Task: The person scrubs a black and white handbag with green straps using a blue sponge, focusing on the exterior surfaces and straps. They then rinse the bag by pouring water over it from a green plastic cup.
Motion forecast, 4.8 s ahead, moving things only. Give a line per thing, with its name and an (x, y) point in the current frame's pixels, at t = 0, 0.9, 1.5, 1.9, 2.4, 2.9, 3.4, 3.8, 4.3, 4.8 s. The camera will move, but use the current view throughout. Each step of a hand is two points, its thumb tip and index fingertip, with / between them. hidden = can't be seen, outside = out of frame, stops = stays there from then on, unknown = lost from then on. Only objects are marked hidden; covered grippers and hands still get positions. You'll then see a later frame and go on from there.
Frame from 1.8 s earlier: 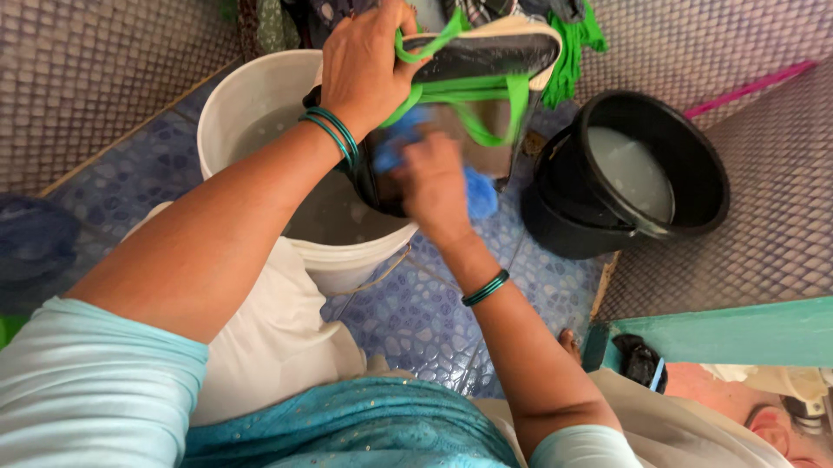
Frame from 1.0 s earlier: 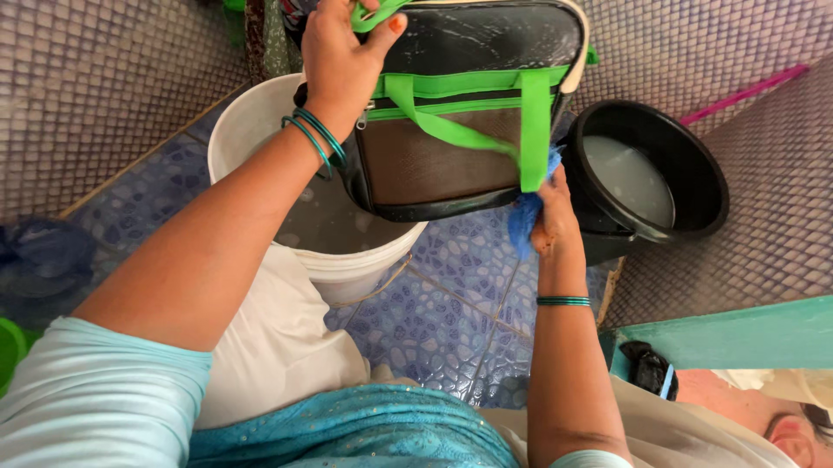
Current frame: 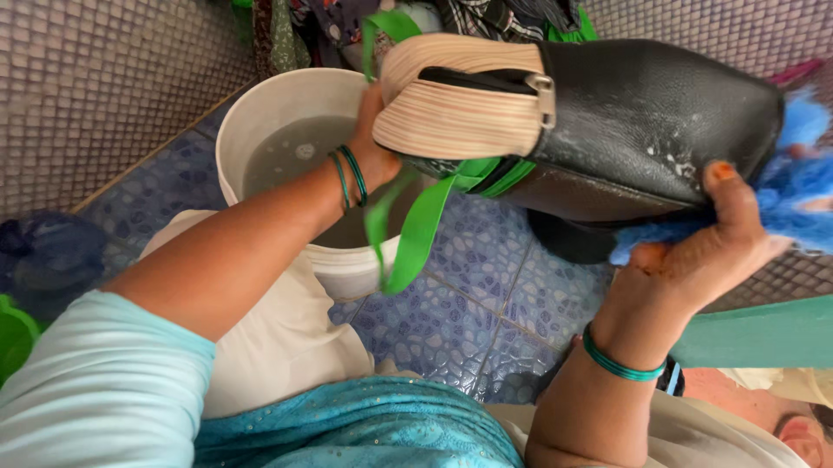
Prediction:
black, brown and white handbag with green straps: (573, 130) (449, 128) (505, 174) (549, 149) (460, 155) (458, 170) (459, 175) (446, 174) stops
blue mesh scrubbing sponge: (778, 189) (474, 170) (634, 216) (520, 105) (523, 127) (527, 123) (524, 126) (480, 125) (477, 134) (493, 122)
left hand: (389, 60)/(423, 73) (443, 210)/(458, 175) (468, 157)/(497, 112) (478, 153)/(475, 84) (432, 156)/(436, 103) (449, 196)/(460, 143) (449, 198)/(464, 147) (449, 194)/(465, 145) (448, 189)/(463, 144) (444, 182)/(454, 139)
right hand: (715, 173)/(788, 140) (468, 189)/(481, 162) (664, 183)/(668, 174) (510, 144)/(548, 101) (504, 141)/(524, 111) (508, 143)/(520, 115) (516, 147)/(530, 122) (481, 155)/(494, 125) (483, 161)/(498, 133) (470, 169)/(479, 134)

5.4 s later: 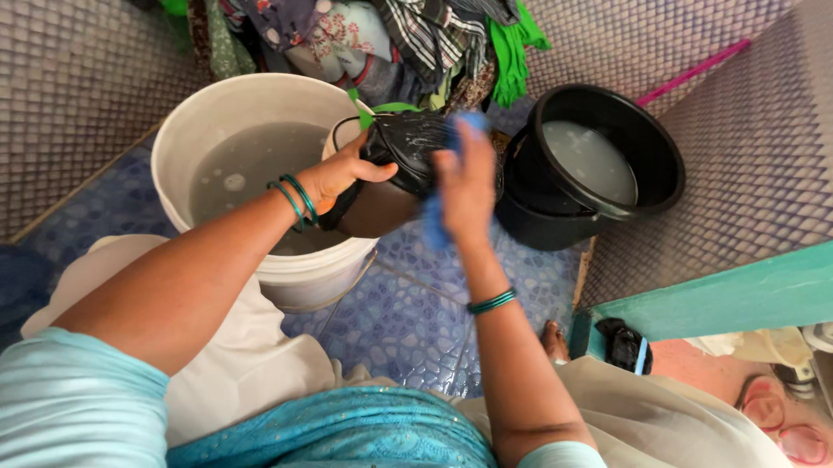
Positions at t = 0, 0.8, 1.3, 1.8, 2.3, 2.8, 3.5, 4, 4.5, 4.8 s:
blue mesh scrubbing sponge: (445, 182) (416, 182) (430, 191) (441, 192) (451, 192) (448, 196) (420, 183) (421, 182) (418, 180) (489, 197)
left hand: (392, 175)/(398, 135) (395, 178)/(404, 138) (401, 178)/(410, 138) (403, 176)/(413, 136) (405, 178)/(414, 139) (404, 179)/(412, 139) (400, 173)/(407, 134) (405, 175)/(412, 138) stops
right hand: (443, 160)/(460, 132) (421, 161)/(431, 132) (440, 152)/(452, 125) (450, 157)/(458, 127) (458, 160)/(467, 131) (456, 163)/(461, 133) (435, 154)/(437, 122) (437, 155)/(437, 125) (431, 152)/(430, 119) (493, 181)/(498, 162)

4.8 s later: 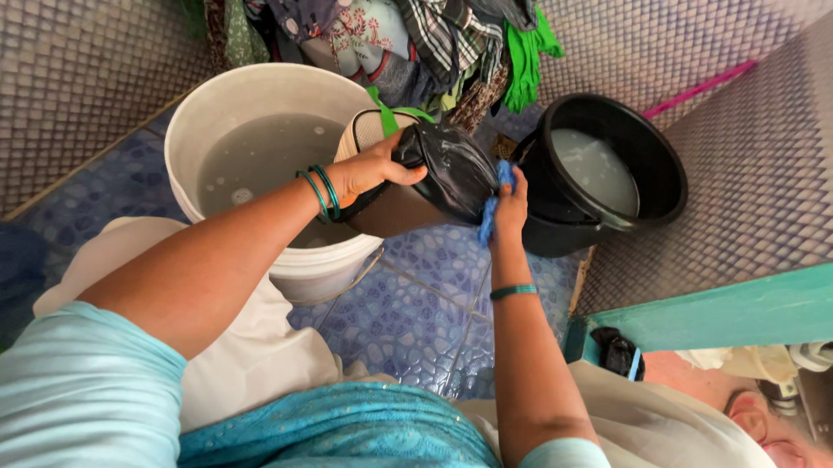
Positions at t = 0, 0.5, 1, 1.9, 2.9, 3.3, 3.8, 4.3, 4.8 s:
black, brown and white handbag with green straps: (423, 177) (415, 191) (435, 214) (405, 174) (397, 171) stops
blue mesh scrubbing sponge: (496, 202) (494, 246) (529, 232) (393, 146) (385, 161) (410, 197) (429, 211) (427, 194) (417, 167)
left hand: (421, 178)/(431, 141) (447, 196)/(450, 170) (389, 166)/(394, 130) (354, 108)/(341, 92) stops
right hand: (501, 186)/(507, 168) (506, 205)/(481, 204) (538, 214)/(517, 207) (388, 203)/(379, 159) (389, 197)/(379, 167) (416, 211)/(411, 207) (432, 252)/(405, 220) (423, 199)/(432, 175) (409, 179)/(415, 147)

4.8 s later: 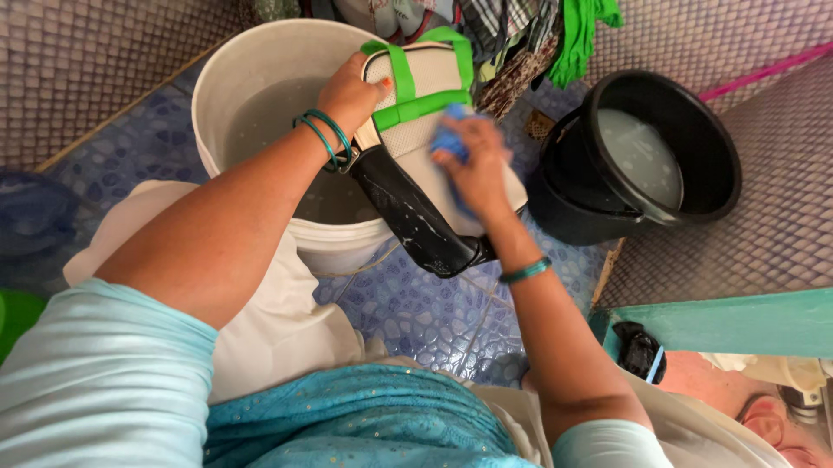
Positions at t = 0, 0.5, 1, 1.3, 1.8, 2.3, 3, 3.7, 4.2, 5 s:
black, brown and white handbag with green straps: (429, 156) (428, 155) (424, 157) (426, 156) (422, 157) (429, 155) (429, 161) (469, 140) (542, 95) (413, 160)
blue mesh scrubbing sponge: (452, 149) (491, 180) (468, 190) (473, 159) (475, 164) (448, 183) (451, 185) (489, 279) (538, 243) (527, 198)
left hand: (390, 82)/(378, 57) (393, 84)/(378, 55) (395, 81)/(377, 52) (394, 84)/(376, 57) (395, 83)/(380, 54) (393, 83)/(380, 54) (397, 88)/(383, 59) (457, 58)/(451, 32) (421, 27)/outside (358, 126)/(367, 87)
right hand: (441, 162)/(451, 128) (475, 165)/(483, 142) (457, 176)/(459, 154) (458, 158)/(458, 122) (464, 163)/(469, 138) (446, 197)/(451, 151) (440, 192)/(442, 165) (506, 223)/(490, 217) (541, 198)/(564, 179) (513, 206)/(504, 176)

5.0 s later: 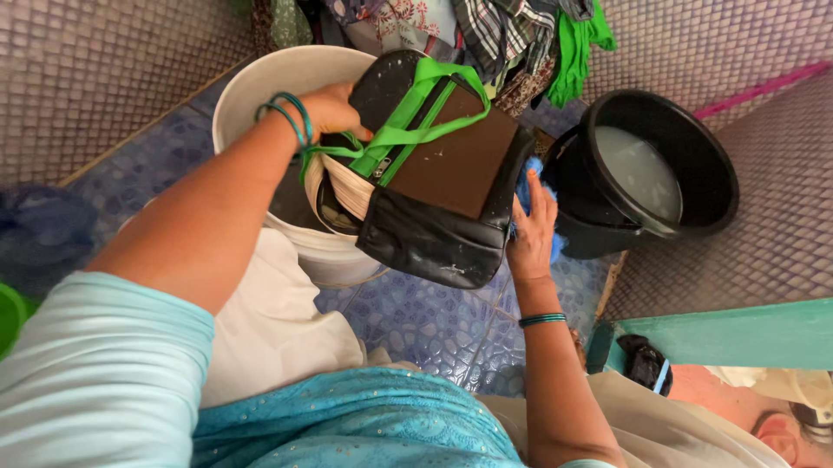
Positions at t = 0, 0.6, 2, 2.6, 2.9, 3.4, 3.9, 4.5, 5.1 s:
blue mesh scrubbing sponge: (534, 205) (553, 170) (458, 155) (474, 154) (459, 168) (475, 157) (484, 136) (455, 155) (483, 144)
left hand: (371, 138)/(380, 101) (376, 122)/(360, 97) (372, 117)/(364, 93) (378, 122)/(365, 96) (376, 125)/(361, 97) (381, 126)/(363, 97) (381, 124)/(363, 93) (382, 125)/(362, 99) (384, 129)/(363, 101)
right hand: (520, 214)/(511, 184) (543, 169)/(559, 145) (433, 151)/(427, 117) (453, 155)/(450, 122) (444, 173)/(438, 142) (453, 153)/(451, 124) (463, 135)/(467, 105) (443, 163)/(436, 131) (461, 140)/(460, 108)

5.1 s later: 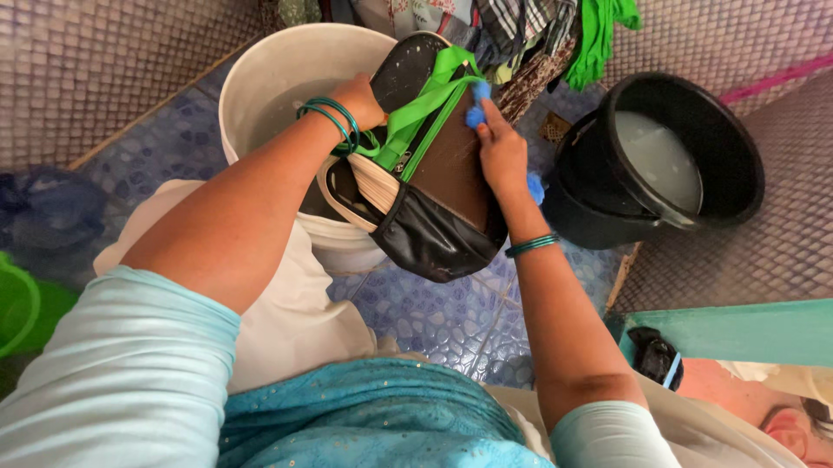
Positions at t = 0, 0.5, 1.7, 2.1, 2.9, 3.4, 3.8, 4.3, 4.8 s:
blue mesh scrubbing sponge: (495, 137) (491, 138) (483, 129) (490, 128) (484, 135) (498, 124) (486, 119) (481, 119) (467, 144)
right hand: (472, 132)/(471, 98) (471, 136)/(472, 102) (460, 129)/(459, 91) (468, 122)/(468, 86) (467, 131)/(462, 98) (477, 113)/(480, 83) (468, 114)/(467, 81) (464, 121)/(461, 86) (455, 138)/(449, 104)

